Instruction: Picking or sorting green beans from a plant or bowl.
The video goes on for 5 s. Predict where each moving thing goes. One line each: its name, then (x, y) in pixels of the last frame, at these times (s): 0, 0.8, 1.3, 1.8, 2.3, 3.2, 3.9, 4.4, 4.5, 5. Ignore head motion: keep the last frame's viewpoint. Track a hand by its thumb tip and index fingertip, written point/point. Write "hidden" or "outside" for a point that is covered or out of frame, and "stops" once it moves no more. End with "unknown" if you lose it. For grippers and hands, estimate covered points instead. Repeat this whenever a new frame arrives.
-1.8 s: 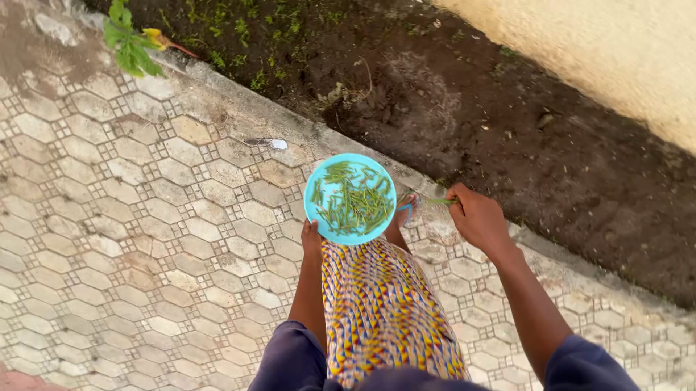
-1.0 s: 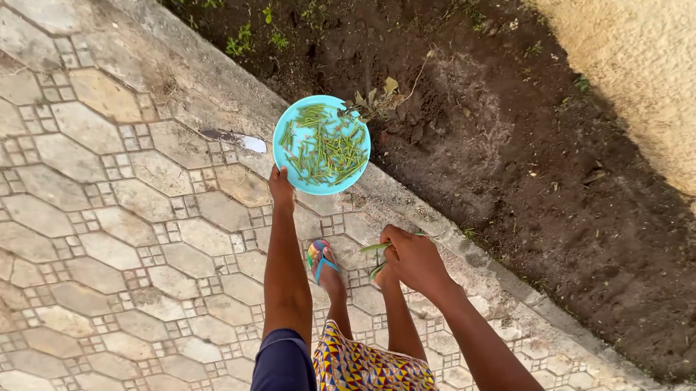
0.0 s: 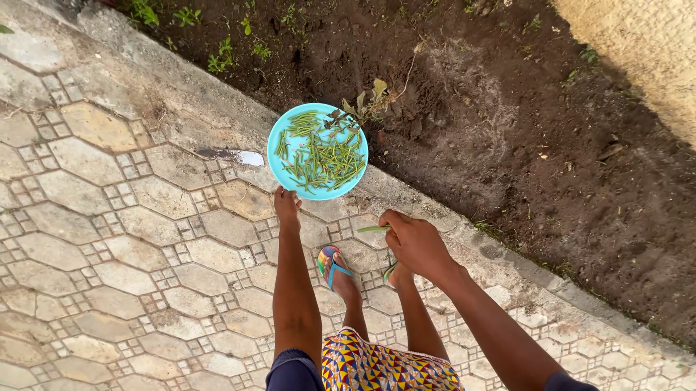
turquoise plate of green beans: (318, 151) (286, 150) (290, 172) (283, 121) stops
green bean: (374, 229) (345, 239) (280, 244) (302, 230) (357, 203) (424, 180) (440, 169) (471, 172) (471, 171) (474, 159)
left hand: (291, 189)/(285, 184) (284, 186)/(282, 179) (288, 197)/(281, 196) (290, 202)/(281, 199) (349, 204)/(358, 193) (432, 177)/(429, 174) (443, 166)/(446, 175) (468, 176)/(470, 175) (470, 177)/(472, 176) (472, 166)/(474, 158)
right hand: (391, 231)/(386, 224) (359, 241)/(354, 233) (302, 246)/(294, 236) (321, 234)/(317, 223) (372, 211)/(377, 203) (430, 182)/(431, 180) (484, 179)/(481, 174) (495, 166)/(489, 157) (489, 166)/(484, 156) (511, 169)/(504, 160)

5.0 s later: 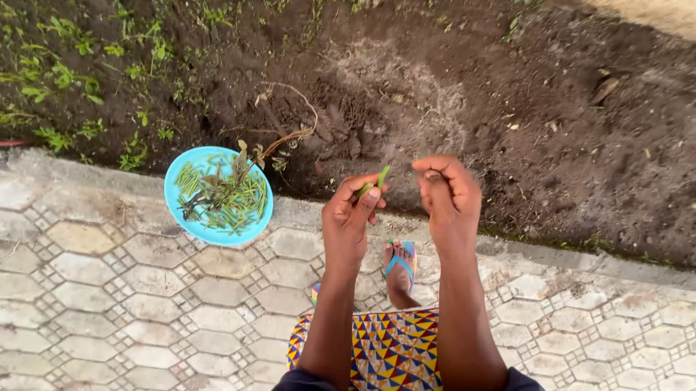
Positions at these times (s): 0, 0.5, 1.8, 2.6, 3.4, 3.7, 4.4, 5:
green bean: (376, 181) (391, 175) (308, 77) hidden (353, 112) (350, 114) (345, 122) (345, 122)
green bean piece: hidden (350, 182) (352, 156) (340, 168) (337, 158) (334, 157) (336, 156) (352, 159)
short green bean piece: hidden hidden hidden hidden hidden hidden (363, 130) (392, 138)
left hand: (375, 192)/(380, 178) (362, 189)/(372, 175) (352, 159)/(346, 163) (340, 170)/(334, 174) (335, 161)/(329, 166) (334, 160)/(329, 164) (337, 160)/(330, 161) (354, 162)/(348, 163)
right hand: (429, 174)/(419, 166) (417, 159)/(410, 159) (326, 30)/(317, 60) (271, 33)/(266, 30) (343, 115)/(348, 110) (342, 118)/(346, 113) (366, 132)/(364, 123) (397, 135)/(397, 135)

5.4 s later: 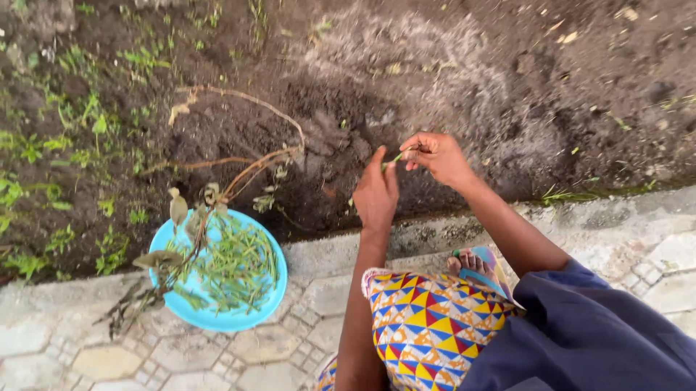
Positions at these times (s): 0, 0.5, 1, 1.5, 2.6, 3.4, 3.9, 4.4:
green bean piece: (389, 163) (393, 171) (398, 162) (352, 167) (344, 163) hidden hidden (362, 168)
short green bean piece: (405, 153) hidden hidden hidden (356, 159) (391, 133) (384, 138) hidden
left hand: (386, 166)/(379, 154) (396, 173)/(392, 165) (385, 174)/(389, 158) (351, 171)/(349, 167) (352, 160)/(356, 156) (381, 167)/(376, 169) (372, 165)/(368, 168) (364, 168)/(360, 159)
right hand: (407, 153)/(404, 150) (403, 167)/(402, 162) (402, 159)/(404, 167) (408, 174)/(409, 188) (363, 170)/(363, 163) (397, 133)/(395, 130) (384, 140)/(388, 138) (386, 147)/(380, 144)

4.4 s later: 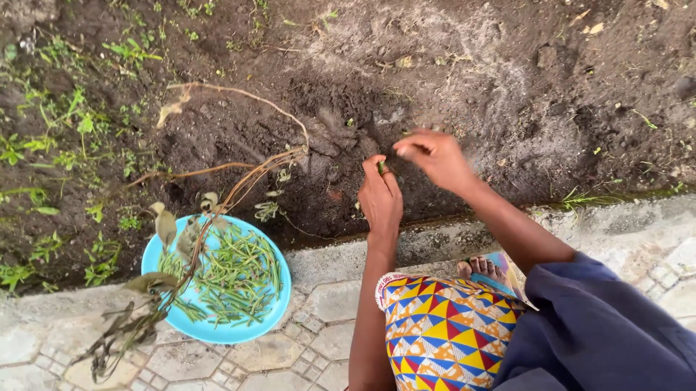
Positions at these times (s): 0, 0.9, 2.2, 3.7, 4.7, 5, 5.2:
green bean piece: (381, 167) (397, 162) (414, 129) (435, 126) hidden hidden hidden
left hand: (383, 168)/(378, 158) (394, 165)/(391, 153) (394, 161)/(390, 154) (403, 167)/(398, 161) (369, 165)/(367, 159) (322, 185)/(319, 180) (312, 189)/(301, 184)
right hand: (407, 145)/(400, 143) (402, 162)/(407, 158) (428, 134)/(423, 130) (443, 127)/(441, 122) (396, 128)/(392, 123) (276, 234)/(272, 232) (223, 258)/(213, 257)

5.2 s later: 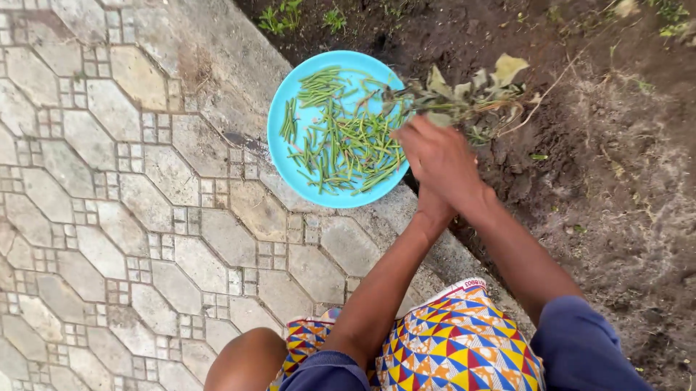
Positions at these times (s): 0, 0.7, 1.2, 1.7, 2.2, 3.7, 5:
green bean piece with leafy tip: hidden hidden (569, 190) (539, 212) (521, 215) hidden (539, 215)
green bean: hidden hidden hidden hidden hidden (471, 180) (557, 220)
left hand: (474, 177)/(468, 163) (494, 178)/(492, 163) (498, 170)/(491, 170) (503, 182)/(498, 179) (499, 182)/(493, 180) (472, 181)/(463, 175) (493, 212)/(477, 209)
right hand: (404, 147)/(399, 137) (391, 130)/(395, 128) (543, 203)/(548, 203) (518, 216)/(525, 218) (512, 217)/(515, 215) (487, 185)/(476, 170) (562, 226)/(560, 219)

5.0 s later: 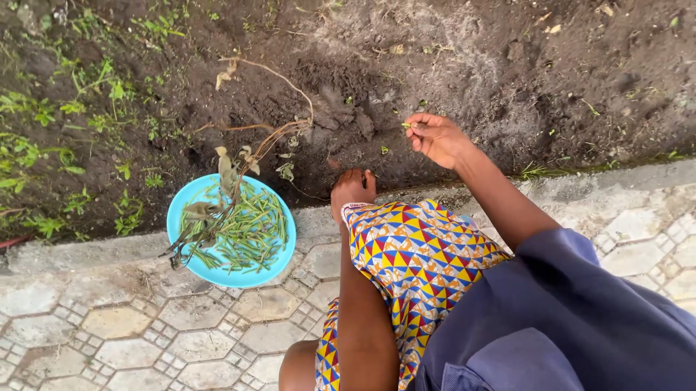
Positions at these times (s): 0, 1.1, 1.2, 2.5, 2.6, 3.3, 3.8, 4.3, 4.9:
thin green bean: hidden hidden hidden hidden hidden (257, 207) (359, 138) (349, 145) (420, 107)
left hand: (368, 172)/(360, 180) (377, 181)/(364, 176) (377, 181)/(364, 178) (357, 181)/(347, 166) (356, 183)/(348, 166) (360, 177)/(358, 175) (337, 172)/(336, 170) (318, 182)/(305, 169) (331, 186)/(331, 183)
right hand: (415, 127)/(409, 123) (406, 146)/(407, 146) (406, 147)/(407, 147) (230, 204)/(216, 206) (223, 202)/(211, 199) (263, 191)/(264, 186) (376, 125)/(372, 116) (360, 142)/(360, 138) (421, 110)/(422, 106)

